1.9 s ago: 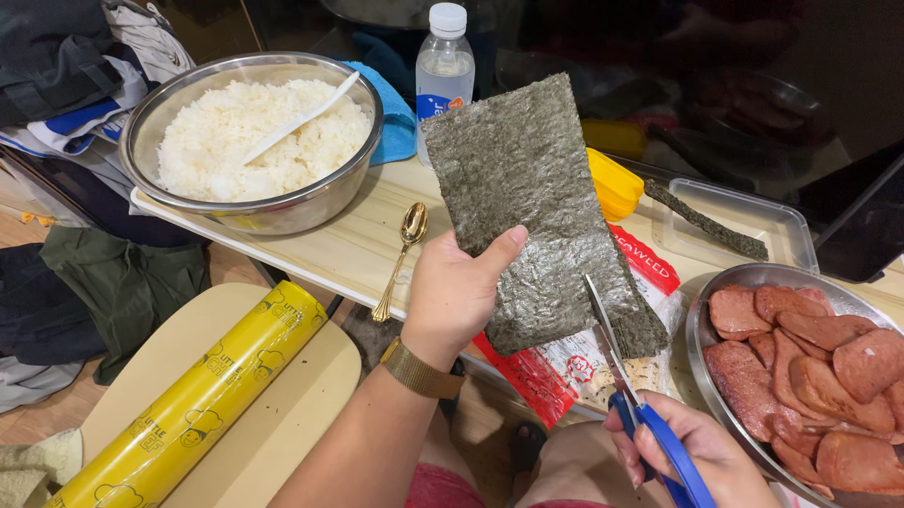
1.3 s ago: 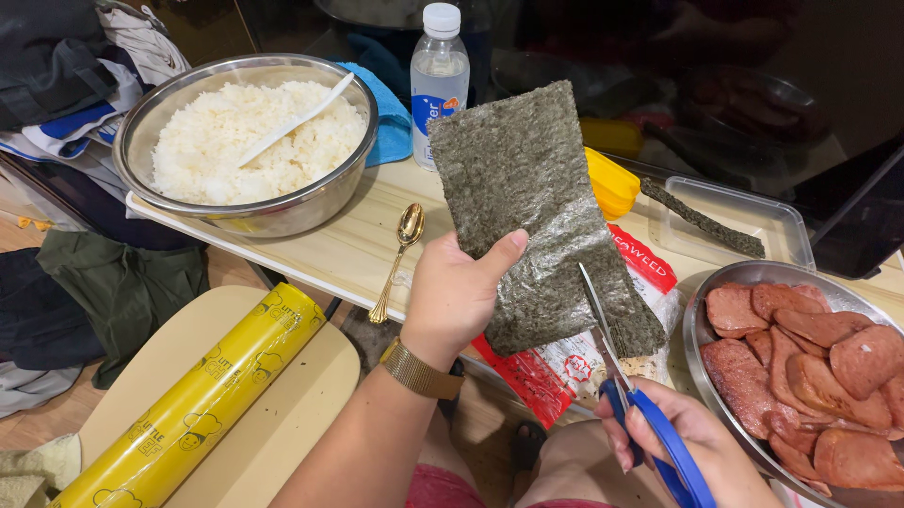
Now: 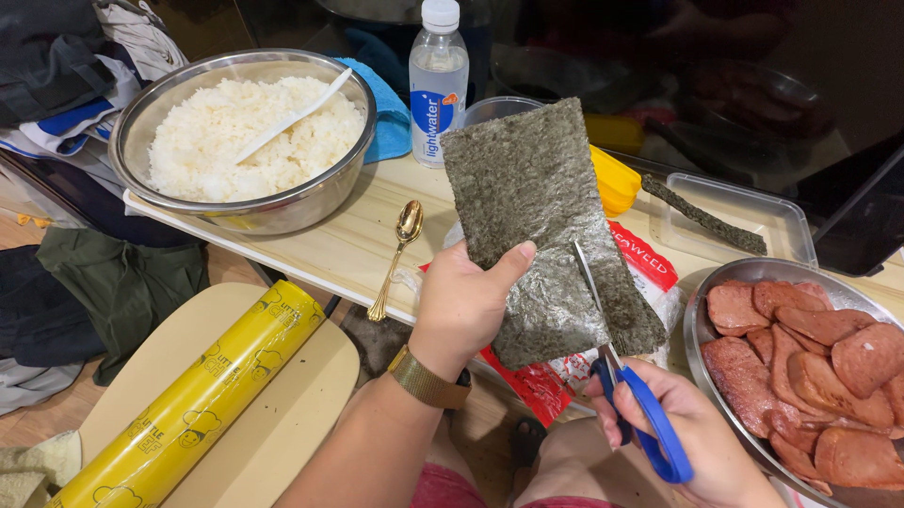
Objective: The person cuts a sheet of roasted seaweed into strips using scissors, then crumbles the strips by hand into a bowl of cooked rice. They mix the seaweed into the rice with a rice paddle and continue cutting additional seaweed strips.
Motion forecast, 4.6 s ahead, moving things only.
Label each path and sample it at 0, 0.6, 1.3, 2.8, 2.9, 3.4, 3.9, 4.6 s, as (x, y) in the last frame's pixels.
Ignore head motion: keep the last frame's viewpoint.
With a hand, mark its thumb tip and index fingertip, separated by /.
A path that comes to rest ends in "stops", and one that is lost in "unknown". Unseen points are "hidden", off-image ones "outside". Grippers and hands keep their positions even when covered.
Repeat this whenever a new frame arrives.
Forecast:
blue-handled scissors: (614, 367) (615, 359) (610, 350) (634, 378) (641, 368) (635, 349) (645, 386) (625, 294)
roasted seaweed sheet: (542, 234) (549, 246) (545, 254) (560, 278) (564, 285) (567, 288) (567, 285) (578, 286)
left hand: (530, 249)/(531, 225) (536, 259)/(543, 246) (534, 261)/(541, 243) (554, 284)/(563, 271) (559, 290)/(568, 273) (560, 292)/(569, 278) (568, 290)/(577, 277) (577, 291)/(585, 277)
right hand: (619, 393)/(596, 391) (613, 375)/(599, 402) (612, 375)/(608, 387) (620, 362)/(587, 352) (626, 352)/(593, 348) (628, 338)/(593, 333) (614, 330)/(585, 321) (628, 306)/(592, 299)

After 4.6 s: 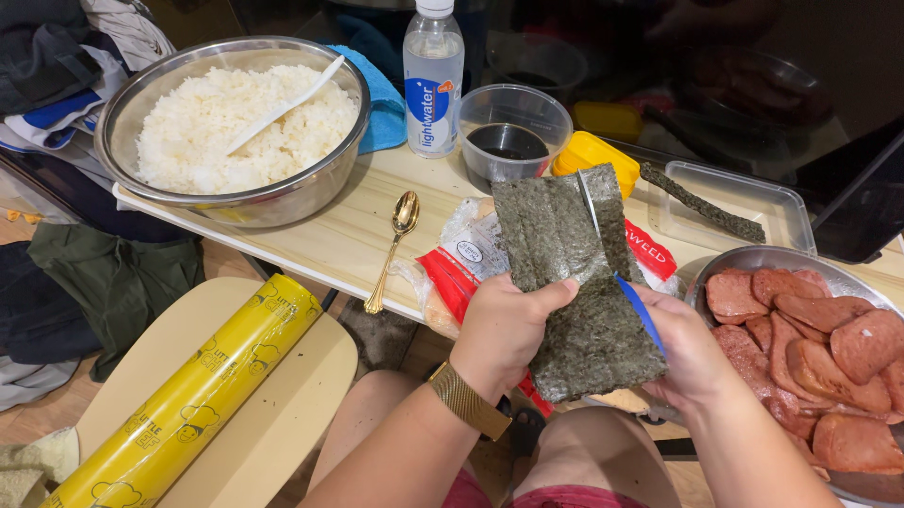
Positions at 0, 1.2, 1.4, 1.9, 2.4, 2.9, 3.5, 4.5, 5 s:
blue-handled scissors: (621, 286) (611, 283) (627, 275) (643, 391) (618, 391) (617, 391) (616, 397) (608, 384) (607, 377)
roasted seaweed sheet: (573, 279) (565, 284) (540, 258) (498, 199) (526, 208) (529, 208) (533, 207) (546, 219) (557, 226)
left hand: (573, 284)/(581, 270) (566, 284)/(575, 268) (545, 265)/(548, 251) (507, 210)/(508, 195) (543, 219)/(542, 204) (543, 222)/(545, 203) (545, 219)/(548, 200) (557, 231)/(559, 211) (538, 224)/(537, 223)
right hand: (624, 299)/(589, 292) (612, 297)/(588, 295) (628, 287)/(612, 292) (667, 452)/(631, 423) (636, 441)/(606, 420) (634, 440)/(605, 421) (620, 441)/(605, 424) (612, 412)/(591, 407) (615, 404)/(591, 403)

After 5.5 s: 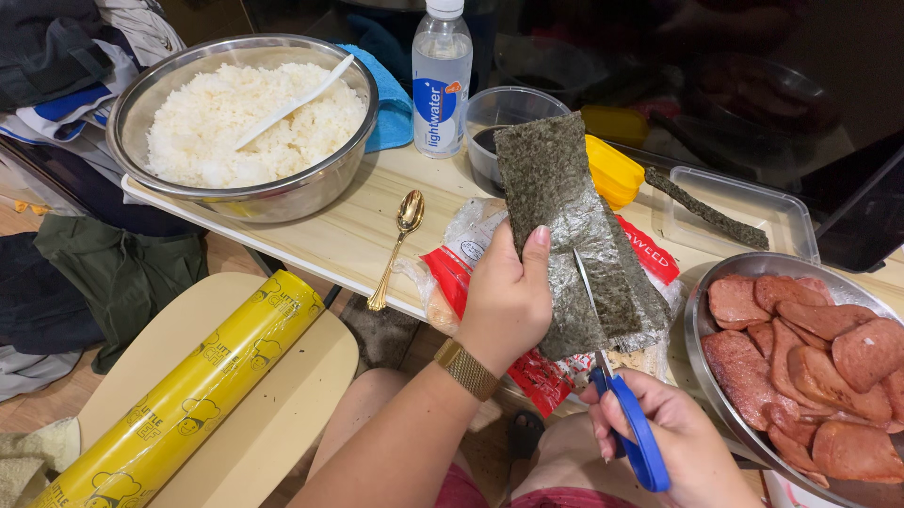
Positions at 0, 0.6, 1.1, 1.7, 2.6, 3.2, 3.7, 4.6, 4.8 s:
blue-handled scissors: (607, 373) (611, 370) (609, 362) (612, 344) (605, 325) (599, 305) (597, 297) (595, 287) (596, 283)
roasted seaweed sheet: (562, 234) (570, 247) (567, 254) (571, 266) (572, 270) (572, 280) (572, 285) (572, 290) (577, 295)
left hand: (545, 232)/(544, 230) (551, 239)/(554, 232) (546, 245)/(550, 241) (551, 254)/(553, 254) (553, 255)/(557, 259) (554, 261)/(559, 263) (556, 264)/(562, 269) (560, 271)/(564, 280) (563, 273)/(570, 278)
right hand: (606, 404)/(590, 400) (609, 387)/(584, 389) (611, 374)/(595, 390) (628, 369)/(603, 373) (625, 347)/(606, 359) (628, 334)/(608, 330) (619, 321)/(599, 317) (611, 306)/(606, 311) (615, 300)/(611, 304)

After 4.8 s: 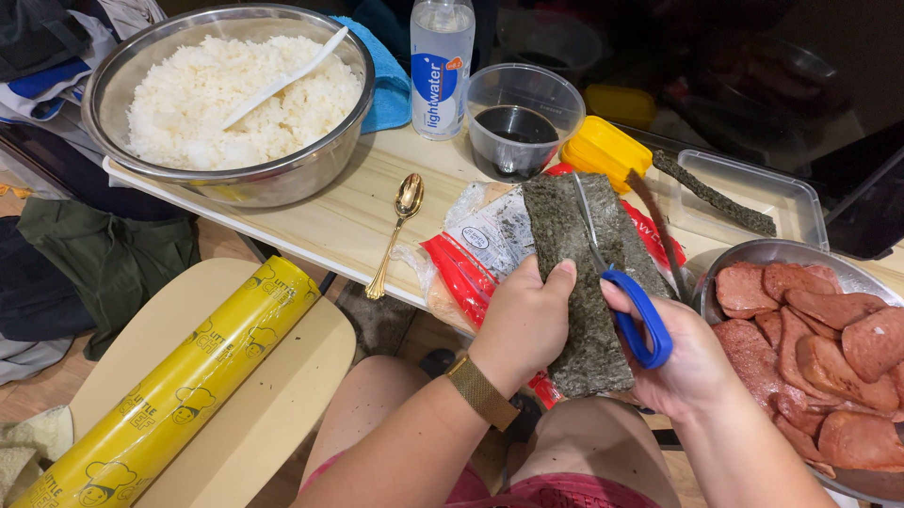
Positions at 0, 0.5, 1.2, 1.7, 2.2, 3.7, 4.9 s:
blue-handled scissors: (606, 272) (605, 272) (604, 273) (547, 269) (584, 261) stops
roasted seaweed sheet: (582, 282) (582, 283) (569, 280) (472, 242) (475, 246) (464, 225) (464, 225)
bunch of cut seaweed strips: (636, 260) (636, 260) (636, 260) (636, 260) (636, 260) (629, 272) (695, 173)
left hand: (570, 261)/(576, 266) (571, 262)/(576, 264) (559, 258)/(557, 269) (471, 222)/(462, 237) (483, 237)/(453, 232) (567, 172)/(584, 186) (586, 118)/(580, 141)
right hand: (621, 288)/(616, 292) (616, 290)/(605, 291) (609, 285)/(601, 289) (548, 304)/(572, 289) (640, 208)/(653, 196) (605, 229)/(608, 220) (664, 144)/(654, 112)

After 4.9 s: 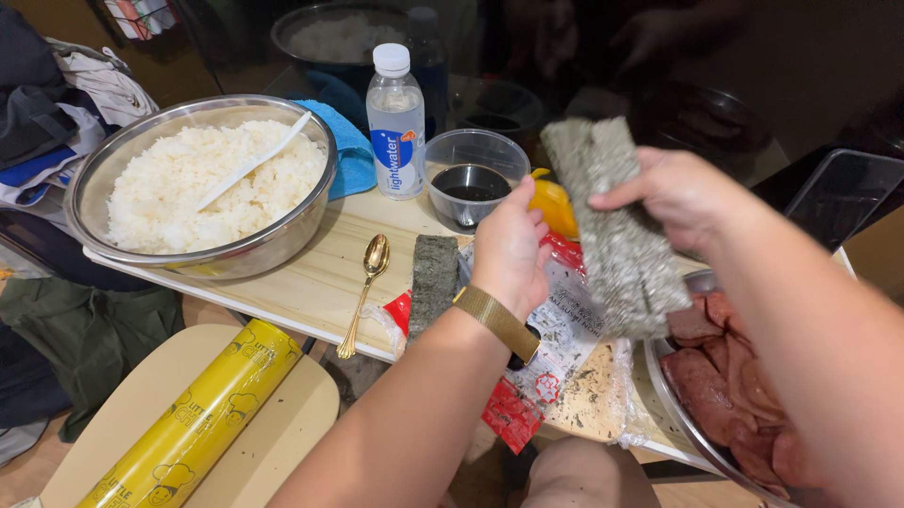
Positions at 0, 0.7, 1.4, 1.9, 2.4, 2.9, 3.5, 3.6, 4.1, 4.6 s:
blue-handled scissors: (508, 324) (508, 324) (508, 324) (508, 324) (508, 324) (508, 324) (508, 324) (508, 324) (508, 324) (477, 310)
roasted seaweed sheet: (432, 282) (432, 282) (432, 282) (432, 282) (432, 282) (432, 282) (432, 282) (432, 282) (432, 282) (451, 302)
bunch of cut seaweed strips: (616, 229) (679, 163) (689, 217) (671, 219) stops
left hand: (526, 180)/(530, 196) (576, 111)/(581, 138) (631, 167)/(615, 180) (602, 171)/(601, 172) (606, 202)/(612, 206) (640, 195)/(640, 186) (637, 140)/(633, 138) (637, 125)/(628, 123) (427, 273)/(406, 276) (445, 277)/(421, 251)
right hand: (597, 199)/(587, 171) (684, 180)/(639, 160) (675, 239)/(645, 221) (673, 249)/(656, 218) (674, 258)/(651, 225) (673, 263)/(656, 227) (712, 232)/(701, 212) (713, 225)/(706, 206) (516, 322)/(533, 303) (485, 345)/(509, 335)

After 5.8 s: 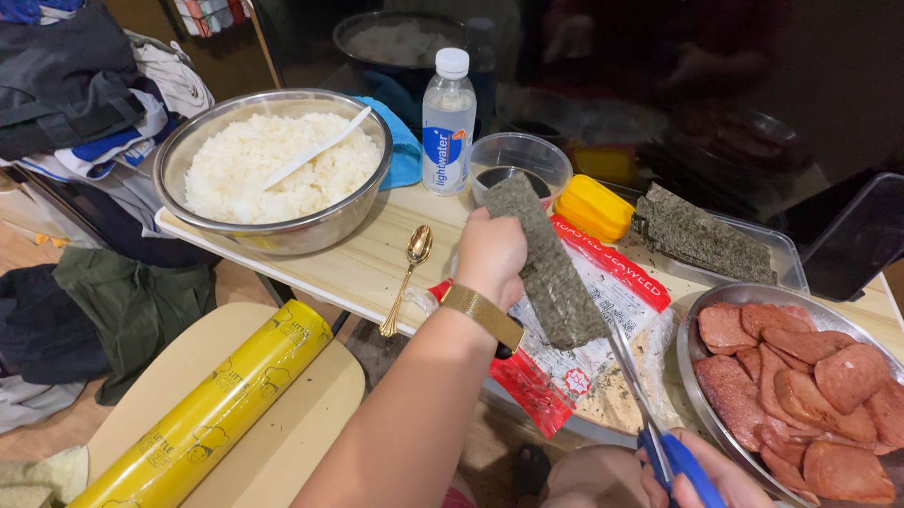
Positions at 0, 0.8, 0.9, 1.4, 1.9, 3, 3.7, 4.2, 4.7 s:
blue-handled scissors: (653, 435) (622, 437) (621, 438) (622, 443) (623, 442) (626, 423) (625, 425) (627, 416) (625, 405)
roasted seaweed sheet: (544, 262) (563, 272) (564, 273) (569, 279) (570, 280) (583, 286) stops
left hand: (517, 224)/(513, 205) (537, 235)/(507, 210) (539, 234)/(510, 210) (545, 238)/(530, 213) (549, 242)/(536, 215) (558, 247)/(544, 219) (564, 273)/(565, 274) (568, 278)/(557, 292) (567, 280)/(557, 294)
right hand: (669, 483)/(649, 452) (638, 490)/(620, 459) (637, 487)/(620, 460) (635, 484)/(622, 463) (630, 486)/(623, 468) (631, 462)/(625, 452) (634, 464)/(625, 456) (641, 451)/(625, 446) (639, 429)/(620, 434)

